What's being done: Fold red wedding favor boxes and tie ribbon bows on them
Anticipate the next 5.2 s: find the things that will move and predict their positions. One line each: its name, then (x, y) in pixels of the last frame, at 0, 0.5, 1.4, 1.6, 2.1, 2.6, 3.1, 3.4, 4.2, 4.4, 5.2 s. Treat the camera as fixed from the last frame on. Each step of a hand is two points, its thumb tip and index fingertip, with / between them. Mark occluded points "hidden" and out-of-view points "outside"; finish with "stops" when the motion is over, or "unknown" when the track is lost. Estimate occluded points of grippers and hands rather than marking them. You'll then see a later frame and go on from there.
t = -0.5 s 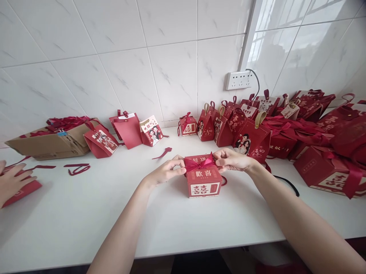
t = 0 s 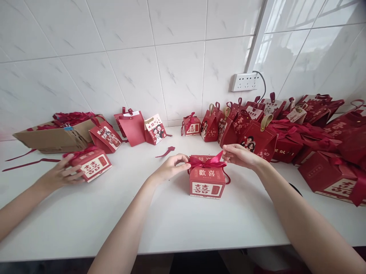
red favor box with ribbon bow: (206, 177) (202, 176) (197, 178) (194, 169) (191, 158) stops
left hand: (192, 165)/(188, 168) (195, 177)/(191, 158) (189, 165)/(194, 156) (184, 153)/(185, 148) (192, 161)/(181, 141) (193, 163)/(177, 140) (193, 156)/(181, 143) (193, 156)/(180, 147) (191, 155)/(177, 147) stops
right hand: (224, 151)/(226, 156) (221, 178)/(202, 159) (213, 189)/(197, 157) (203, 183)/(197, 151) (198, 174)/(199, 144) (203, 165)/(200, 144) (202, 152)/(205, 156) (210, 145)/(215, 140) (201, 167)/(210, 171) (201, 172)/(210, 175) (205, 183)/(214, 184)

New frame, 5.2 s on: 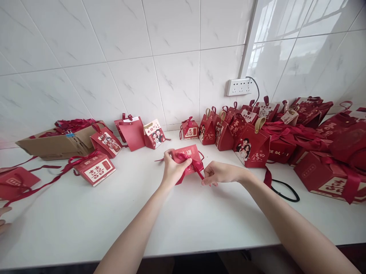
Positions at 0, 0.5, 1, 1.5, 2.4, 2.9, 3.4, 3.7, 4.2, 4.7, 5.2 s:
left hand: (190, 159)/(175, 151) (190, 158)/(175, 150) (189, 162)/(182, 153) (178, 157)/(175, 154) (173, 157)/(175, 157) (178, 151)/(175, 154) (176, 155)/(173, 161) (178, 155)/(173, 163) (177, 156)/(173, 163) (179, 158)/(174, 165) (183, 163)/(180, 167)
right hand: (203, 184)/(212, 185) (197, 163)/(208, 168) (196, 155)/(204, 162) (195, 155)/(199, 160) (204, 147)/(205, 152) (201, 150)/(204, 154) (202, 149)/(204, 154) (202, 148)/(204, 155) (203, 148)/(206, 155) (204, 148)/(207, 154) (202, 183)/(202, 144)

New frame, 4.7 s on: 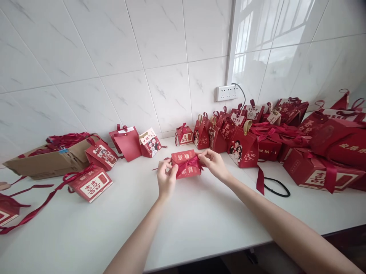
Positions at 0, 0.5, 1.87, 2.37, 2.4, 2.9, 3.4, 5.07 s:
left hand: (175, 166)/(171, 174) (180, 171)/(177, 175) (297, 194)/(304, 196) (277, 197)/(288, 203) (271, 197)/(282, 202) (198, 176)/(200, 176) (166, 168)/(168, 162) unknown
right hand: (198, 155)/(202, 161) (199, 189)/(197, 151) unknown

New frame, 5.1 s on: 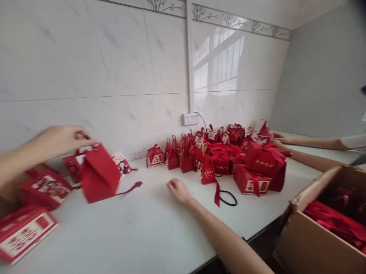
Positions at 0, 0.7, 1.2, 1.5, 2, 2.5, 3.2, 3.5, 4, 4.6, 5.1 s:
plain red favor box with strap and window: hidden (161, 194) (162, 200) (163, 199) (169, 199) (169, 198) (169, 199) (169, 199) (169, 199) stops
right hand: (169, 183)/(167, 187) (164, 188)/(171, 178) (173, 177)/(171, 178) (173, 177)/(171, 179) (173, 177)/(170, 178) (173, 177)/(171, 178) (173, 177)/(172, 180) stops

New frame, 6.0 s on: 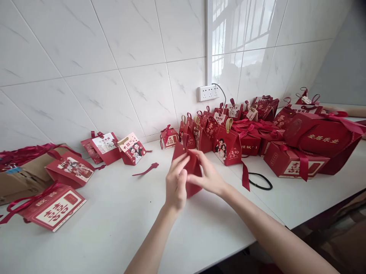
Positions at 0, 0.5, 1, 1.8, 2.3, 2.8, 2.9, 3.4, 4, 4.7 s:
plain red favor box with strap and window: (188, 170) (192, 181) (194, 181) (197, 174) (188, 154) (182, 148) (182, 150) (180, 149) (184, 155) (186, 146)
left hand: (183, 168)/(190, 157) (183, 163)/(178, 159) (179, 161)/(180, 170) (186, 167)/(187, 163) (179, 163)/(177, 158) (174, 168)/(168, 159) (170, 169)/(174, 164) (171, 169)/(180, 165) (188, 178)/(184, 165) (184, 169)/(170, 153)
right hand: (186, 172)/(187, 152) (197, 158)/(196, 161) (197, 156)/(200, 157) (202, 149)/(201, 151) (206, 148)/(201, 147) (198, 156)/(198, 140) (198, 157)/(194, 145) (208, 147)/(190, 149) (202, 155)/(196, 156) (209, 153)/(197, 144)

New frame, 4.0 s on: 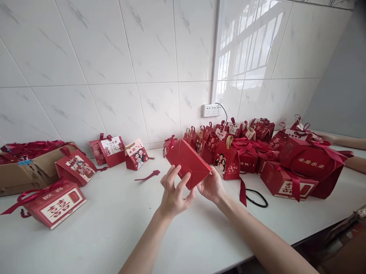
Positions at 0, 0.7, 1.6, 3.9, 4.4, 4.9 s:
plain red favor box with strap and window: (188, 164) (191, 156) (194, 169) hidden hidden hidden
left hand: (191, 186)/(189, 173) (188, 177)/(175, 161) (183, 179)/(183, 182) unknown
right hand: (204, 166)/(199, 166) (211, 165)/(201, 155) (208, 161)/(207, 156) unknown

